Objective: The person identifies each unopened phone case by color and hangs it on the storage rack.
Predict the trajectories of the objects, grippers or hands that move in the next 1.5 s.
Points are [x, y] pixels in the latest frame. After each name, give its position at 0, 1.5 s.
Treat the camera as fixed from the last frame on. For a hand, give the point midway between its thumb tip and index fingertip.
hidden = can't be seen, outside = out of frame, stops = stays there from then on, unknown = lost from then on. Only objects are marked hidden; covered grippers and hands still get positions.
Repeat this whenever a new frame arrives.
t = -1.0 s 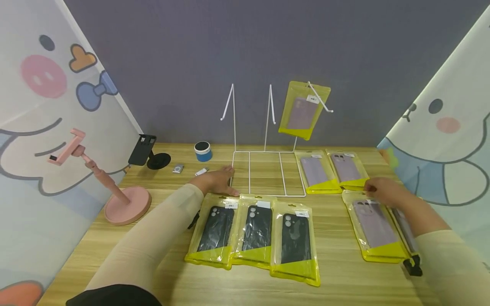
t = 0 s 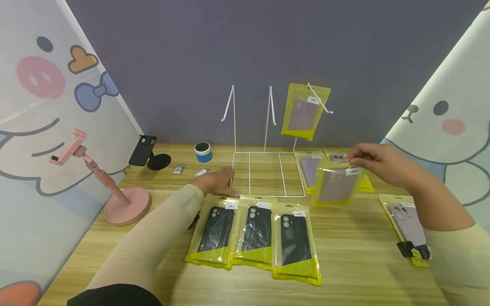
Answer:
purple phone case in yellow pouch: [337, 184] [309, 125]
right hand: [354, 162] [326, 92]

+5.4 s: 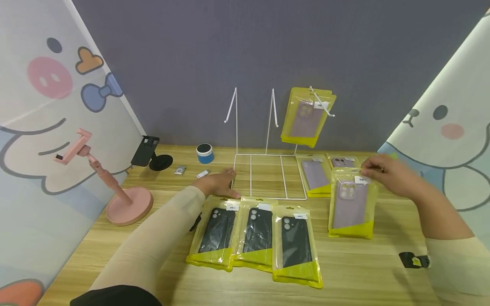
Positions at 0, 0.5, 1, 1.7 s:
purple phone case in yellow pouch: [352, 203] [338, 171] [331, 154] [317, 135]
right hand: [370, 174] [362, 154] [350, 121] [331, 104]

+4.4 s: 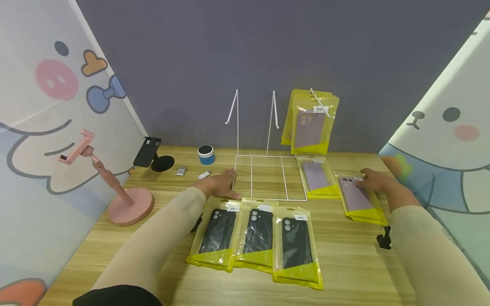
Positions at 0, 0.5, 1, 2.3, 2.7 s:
purple phone case in yellow pouch: [358, 197] [363, 208] [363, 208] [323, 158] hidden
right hand: [364, 178] [371, 192] [377, 189] [345, 134] unknown

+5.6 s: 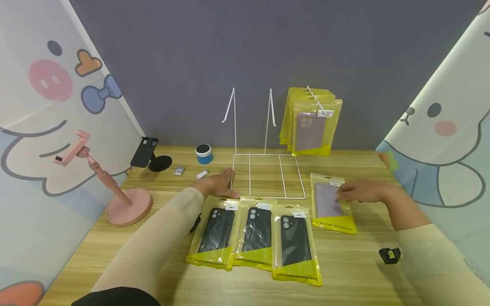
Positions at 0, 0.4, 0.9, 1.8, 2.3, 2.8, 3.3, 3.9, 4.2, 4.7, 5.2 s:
purple phone case in yellow pouch: [331, 202] [331, 203] [330, 205] [329, 170] [320, 148] [316, 140] [313, 133] stops
right hand: [341, 199] [343, 178] [343, 186] [348, 151] [344, 119] [333, 114] [332, 108] [345, 142] [328, 177] [298, 186] [296, 188]

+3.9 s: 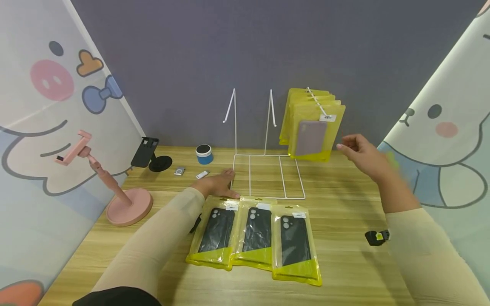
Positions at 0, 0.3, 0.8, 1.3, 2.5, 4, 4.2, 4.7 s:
black phone case in yellow pouch: [295, 242] [295, 242] [295, 242] [295, 242] [279, 195] [235, 139] [235, 134] [237, 124]
right hand: [345, 142] [328, 177] [298, 186] [296, 188] unknown

